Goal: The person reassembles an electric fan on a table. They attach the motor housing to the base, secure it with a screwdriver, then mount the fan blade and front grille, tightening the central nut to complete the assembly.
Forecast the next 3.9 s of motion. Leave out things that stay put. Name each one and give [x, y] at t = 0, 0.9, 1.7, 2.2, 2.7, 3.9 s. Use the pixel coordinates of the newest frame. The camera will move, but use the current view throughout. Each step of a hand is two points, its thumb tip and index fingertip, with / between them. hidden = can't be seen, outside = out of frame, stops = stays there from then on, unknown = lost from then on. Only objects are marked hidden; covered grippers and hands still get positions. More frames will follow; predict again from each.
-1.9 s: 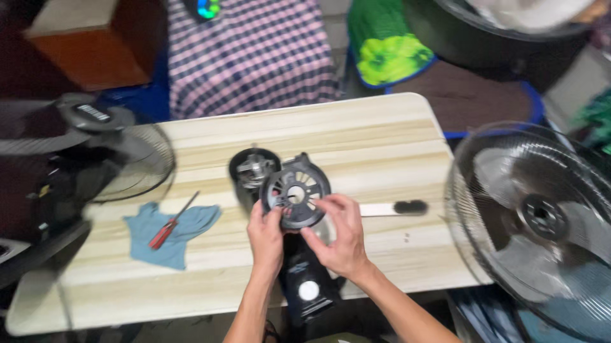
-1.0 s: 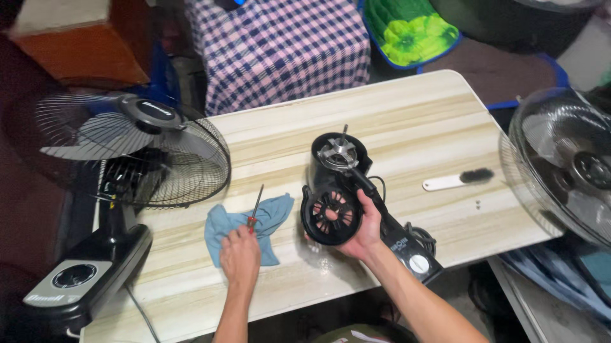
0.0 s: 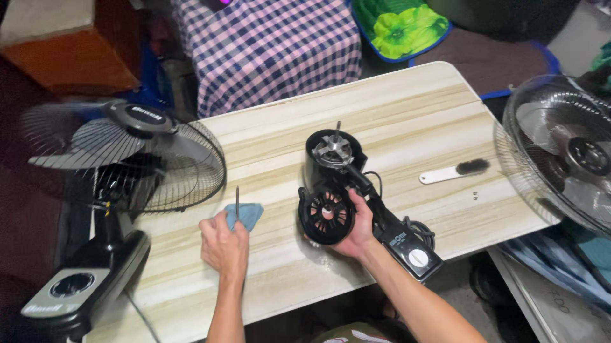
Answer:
round black vented motor cover: [326, 213] [310, 214] [314, 207] [302, 206] [308, 219] [338, 184]
blue cloth: [243, 216] [285, 207] [309, 229] [294, 225] [292, 211] [251, 243]
red-handled screwdriver: [237, 212] [279, 190] stops
left hand: [237, 225]/[227, 214] [303, 214]/[299, 199] [307, 232]/[303, 215] [281, 217]/[276, 204] [291, 198]/[284, 191] [321, 193]/[312, 175]
right hand: [353, 189]/[323, 193] [317, 196]/[293, 198] [335, 184]/[307, 188] [316, 194]/[300, 191] [328, 200]/[285, 209] [383, 155]/[346, 183]

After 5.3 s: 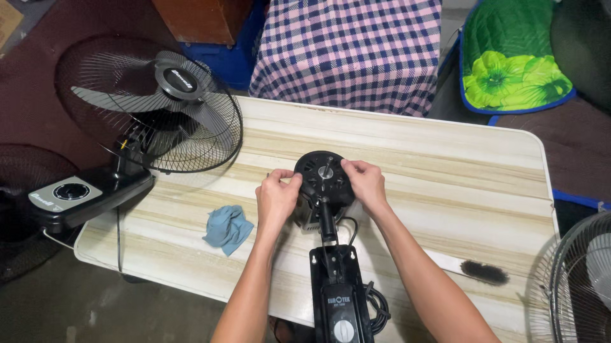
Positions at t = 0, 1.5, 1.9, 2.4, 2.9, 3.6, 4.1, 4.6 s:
round black vented motor cover: [325, 175] [318, 175] [318, 172] [316, 172] [314, 173] [310, 171] [315, 177] [318, 190]
black fan motor with base: [328, 231] [328, 231] [328, 231] [323, 225] [323, 227] [322, 225] [324, 230] [318, 244]
left hand: [298, 175]/[292, 176] [298, 169]/[290, 153] [300, 173]/[291, 154] [302, 189]/[290, 154] [311, 221]/[281, 165] [299, 206]/[286, 167] [298, 188]/[289, 173] [292, 200]/[294, 174]
right hand: [344, 160]/[345, 164] [332, 170]/[333, 159] [328, 173]/[332, 159] [318, 194]/[335, 151] [311, 198]/[328, 151] [300, 197]/[324, 153] [331, 180]/[322, 184] [338, 198]/[335, 171]

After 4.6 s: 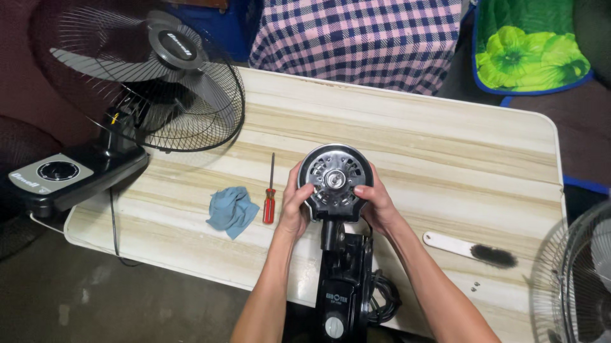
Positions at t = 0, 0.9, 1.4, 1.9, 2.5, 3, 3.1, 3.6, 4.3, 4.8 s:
round black vented motor cover: [335, 179] [353, 181] [356, 180] [358, 177] [425, 222] [386, 242] [378, 242] [366, 232] [338, 235] [350, 242]
black fan motor with base: [334, 235] [342, 235] [345, 235] [346, 233] [355, 207] [370, 184] [369, 184] [360, 178] [351, 186] [361, 191]
left hand: [309, 190]/[309, 161] [332, 183]/[328, 169] [336, 177]/[332, 168] [357, 247]/[340, 224] [359, 221]/[381, 202] [366, 186]/[377, 189] [364, 185]/[377, 192] [348, 175]/[374, 160] [327, 205]/[332, 184] [333, 211]/[337, 200]
right hand: [358, 189]/[352, 159] [375, 190]/[359, 185] [377, 185]/[366, 183] [378, 186]/[373, 154] [427, 244]/[441, 203] [378, 257]/[411, 239] [366, 255]/[402, 243] [372, 247]/[400, 235] [362, 246]/[376, 222] [376, 243]/[383, 231]

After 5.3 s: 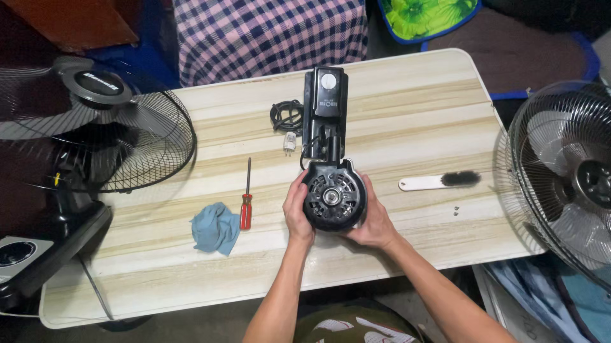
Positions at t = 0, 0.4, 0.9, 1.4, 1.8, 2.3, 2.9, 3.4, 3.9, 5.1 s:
round black vented motor cover: [332, 196] [322, 155] [326, 56] [336, 15] [339, 6] hidden hidden hidden hidden [334, 200]
black fan motor with base: [329, 152] [323, 169] [334, 131] [344, 103] [347, 96] [315, 100] [286, 137] [304, 133] [352, 125] [331, 156]
left hand: [301, 185]/[306, 169] [277, 155]/[295, 134] [272, 86]/[291, 69] [270, 47]/[296, 33] [355, 120]/[291, 22] [290, 68]/[261, 28] [200, 70]/[238, 58] [227, 60]/[262, 43] [307, 90]/[309, 40] [316, 216]/[309, 176]
right hand: [334, 232]/[364, 173] [327, 207]/[361, 140] [368, 76]/[354, 88] [386, 20]/[362, 37] [392, 12]/[365, 26] [338, 122]/[351, 71] [297, 102]/[295, 78] [342, 85]/[327, 76] [388, 108]/[389, 35] [339, 235]/[359, 186]

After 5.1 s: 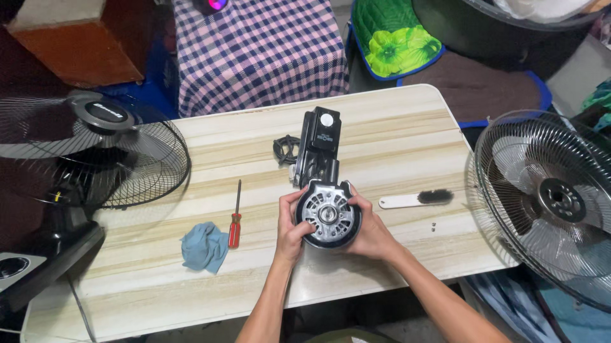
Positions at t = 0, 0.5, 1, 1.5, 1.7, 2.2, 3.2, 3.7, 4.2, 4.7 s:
small metal screw: [433, 230] [433, 230] [433, 230] [433, 230] [433, 230] [441, 223] [313, 199] [313, 220] [315, 220] [319, 214]
left hand: [311, 229]/[305, 192] [314, 233]/[305, 194] [298, 205]/[307, 194] [298, 204]/[305, 198] [295, 205]/[301, 197] [294, 204]/[298, 197] [317, 205]/[313, 198] [314, 224]/[312, 217] [315, 223]/[310, 217] [314, 221]/[315, 213]
right hand: [334, 249]/[351, 201] [346, 229]/[356, 196] [345, 226]/[357, 198] [354, 224]/[359, 201] [399, 221]/[400, 217] [430, 221]/[434, 220] [323, 198]/[323, 193] [320, 247]/[327, 192] [320, 257]/[328, 192] [322, 252]/[332, 189]

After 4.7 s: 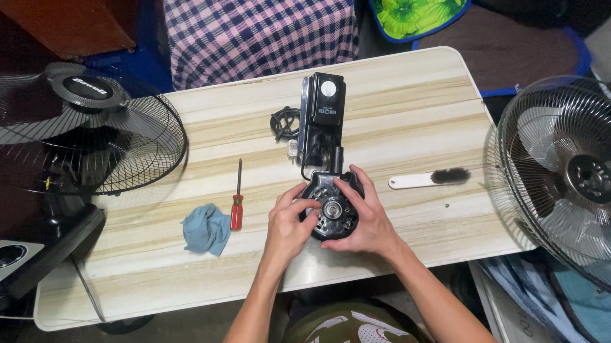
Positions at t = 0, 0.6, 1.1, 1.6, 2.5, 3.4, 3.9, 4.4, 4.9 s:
left hand: [316, 212]/[317, 203] [317, 212]/[317, 202] [319, 212]/[320, 202] [319, 212]/[319, 204] [289, 188]/[293, 187] [311, 167]/[308, 164] [316, 213]/[317, 208] [318, 207]/[318, 203] [320, 212]/[320, 203]

